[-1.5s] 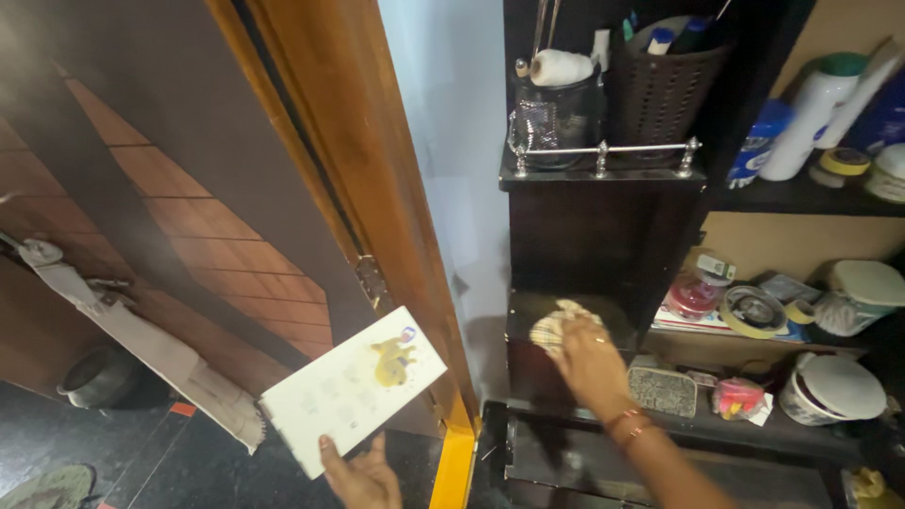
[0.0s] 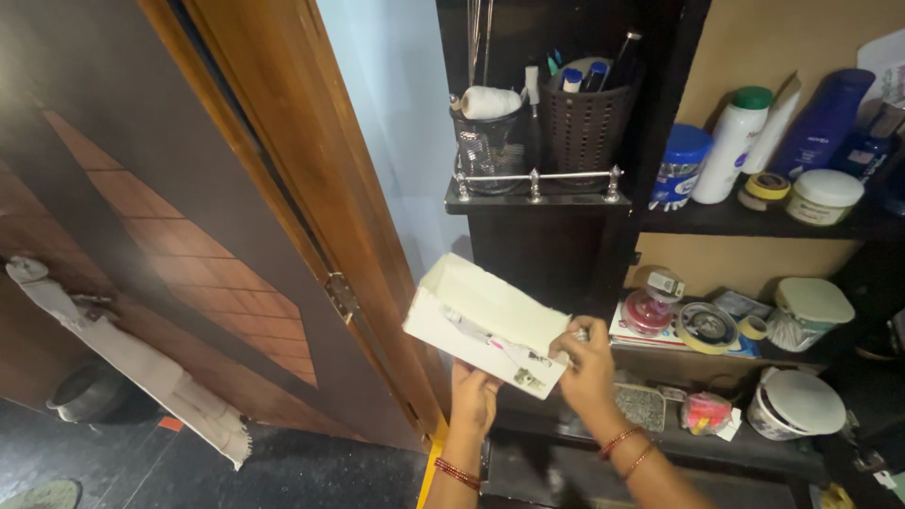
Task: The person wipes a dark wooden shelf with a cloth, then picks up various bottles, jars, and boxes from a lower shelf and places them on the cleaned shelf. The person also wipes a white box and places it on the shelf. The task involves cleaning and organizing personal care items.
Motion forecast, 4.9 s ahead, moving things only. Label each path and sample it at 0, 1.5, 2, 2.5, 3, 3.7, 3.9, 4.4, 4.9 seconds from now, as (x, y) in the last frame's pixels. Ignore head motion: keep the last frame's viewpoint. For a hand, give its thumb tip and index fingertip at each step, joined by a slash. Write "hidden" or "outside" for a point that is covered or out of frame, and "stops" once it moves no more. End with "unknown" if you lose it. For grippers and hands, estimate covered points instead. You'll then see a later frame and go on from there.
white rectangular box: (488, 327) (533, 309) (528, 313) (529, 309) (531, 313) (532, 312) (529, 315) (522, 317) (528, 306)
checked cleaning cloth: (577, 339) (559, 371) (567, 361) (626, 305) (599, 385) (563, 364) (514, 364) (457, 363) (461, 329)
left hand: (487, 361)/(470, 334) (484, 338)/(467, 329) (474, 345)/(467, 331) (473, 342)/(465, 325) (473, 345)/(466, 332) (472, 343)/(464, 330) (470, 345)/(468, 332) (463, 366)/(456, 353) (466, 323)/(470, 312)
right hand: (554, 359)/(552, 352) (545, 398)/(539, 359) (560, 384)/(543, 354) (642, 323)/(644, 280) (603, 411)/(588, 379) (573, 392)/(558, 358) (520, 386)/(512, 357) (472, 382)/(459, 355) (538, 357)/(532, 328)

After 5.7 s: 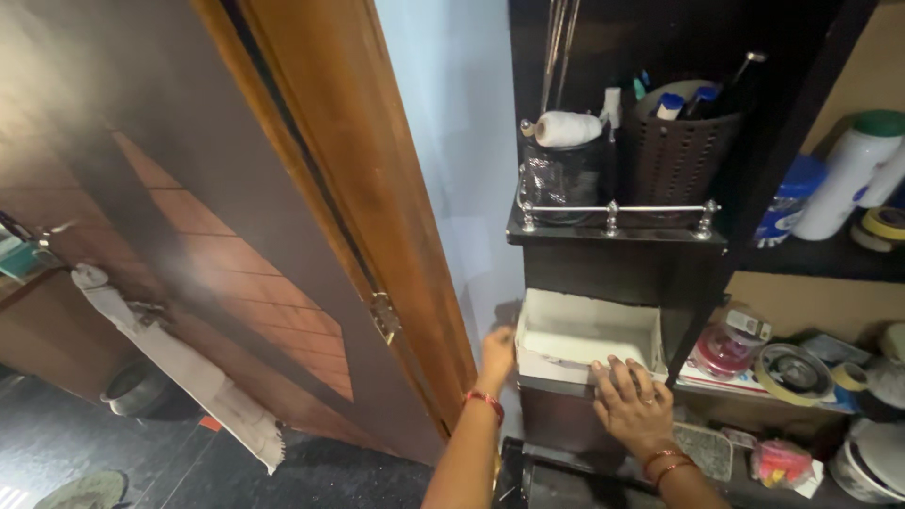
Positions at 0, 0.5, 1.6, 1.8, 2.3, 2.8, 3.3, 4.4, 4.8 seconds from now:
checked cleaning cloth: (511, 386) (511, 406) (643, 431) (628, 465) (565, 412) (534, 407) (493, 416) (688, 285) (602, 348)
left hand: (518, 337)/(523, 327) (525, 414)/(512, 400) (653, 469)/(658, 440) (627, 486)/(640, 463) (520, 483)/(520, 465) (452, 476)/(456, 466) (473, 438)/(473, 423) (614, 371)/(590, 330) (612, 369)/(566, 336)
right hand: (596, 391)/(595, 363) (600, 399)/(598, 369) (706, 445)/(726, 410) (679, 455)/(683, 429) (596, 442)/(575, 414) (566, 429)/(535, 404) (518, 441)/(500, 414) (722, 323)/(702, 290) (640, 375)/(624, 348)

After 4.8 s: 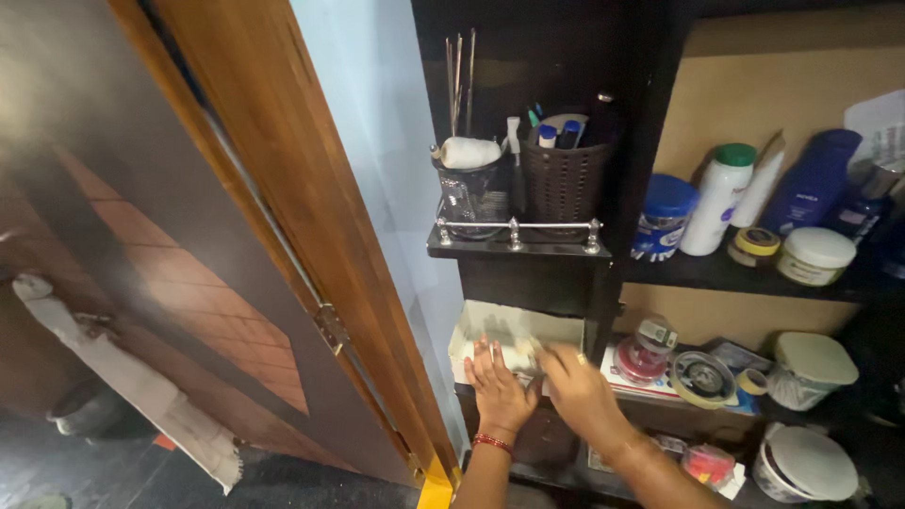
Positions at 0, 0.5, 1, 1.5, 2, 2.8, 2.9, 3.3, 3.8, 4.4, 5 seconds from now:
checked cleaning cloth: (529, 353) (546, 387) (566, 425) (788, 346) (810, 352) stops
tall blue spray can: outside outside outside outside outside outside (902, 264) (520, 335) (537, 320) (560, 318) (574, 329)
left hand: (537, 374)/(493, 343) (541, 376)/(485, 341) (541, 373)/(490, 337) (543, 375)/(497, 338) (543, 378)/(496, 343) (540, 375)/(492, 344) (540, 375)/(492, 344) (523, 386)/(485, 351) (547, 344)/(523, 315) (567, 348)/(547, 332) (548, 357)/(521, 336)
right hand: (555, 378)/(540, 353) (504, 369)/(512, 374) (599, 423)/(578, 402) (791, 387)/(813, 349) (821, 384)/(869, 351) outside (844, 300)/outside (508, 360)/(545, 305) (538, 368)/(570, 328) (731, 395)/(764, 370) (888, 186)/(903, 156)

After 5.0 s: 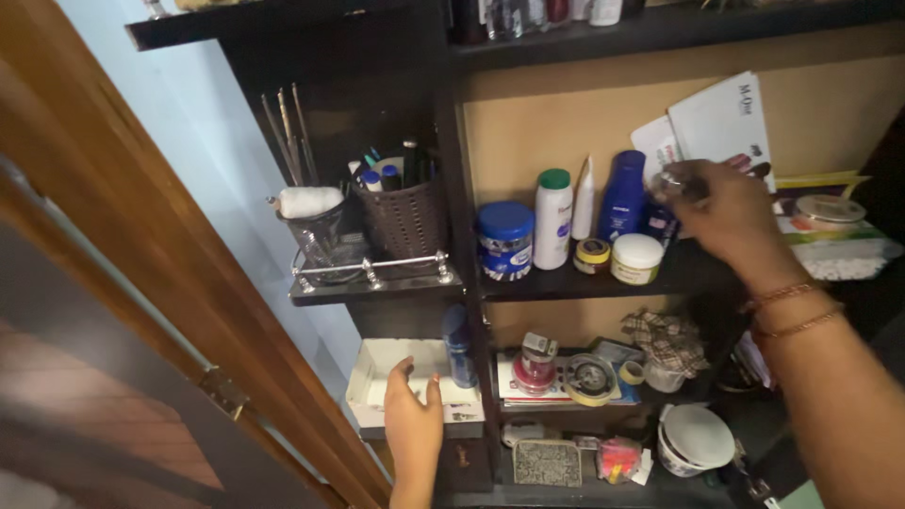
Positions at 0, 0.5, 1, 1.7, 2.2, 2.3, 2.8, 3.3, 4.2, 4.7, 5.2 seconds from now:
small dark blue bottle with silver cap: (660, 215) (716, 202) (715, 228) (724, 224) (722, 228) (722, 228) (715, 232) (758, 228) (400, 351) (403, 357) (407, 363)
white hair clip card with yellow slip: (721, 130) (721, 130) (721, 130) (721, 130) (704, 192) (705, 193) (670, 154) (385, 400) (236, 490) (309, 454) (377, 441)
left hand: (433, 378)/(408, 361) (422, 386)/(397, 368) (441, 386)/(416, 365) (646, 314)/(633, 279) (693, 199)/(695, 185) (699, 193)/(701, 186) (660, 168)/(640, 135) (363, 417)/(348, 400) outside/(205, 496) (287, 467)/(280, 452) (345, 434)/(350, 427)
right hand: (662, 191)/(671, 166) (749, 155)/(763, 140) (735, 188)/(747, 176) (702, 218)/(747, 182) (706, 238)/(767, 190) (709, 238)/(765, 193) (698, 234)/(754, 194) (706, 222)/(766, 196) (397, 367)/(396, 349) (419, 353)/(412, 349) (392, 435)/(402, 407)

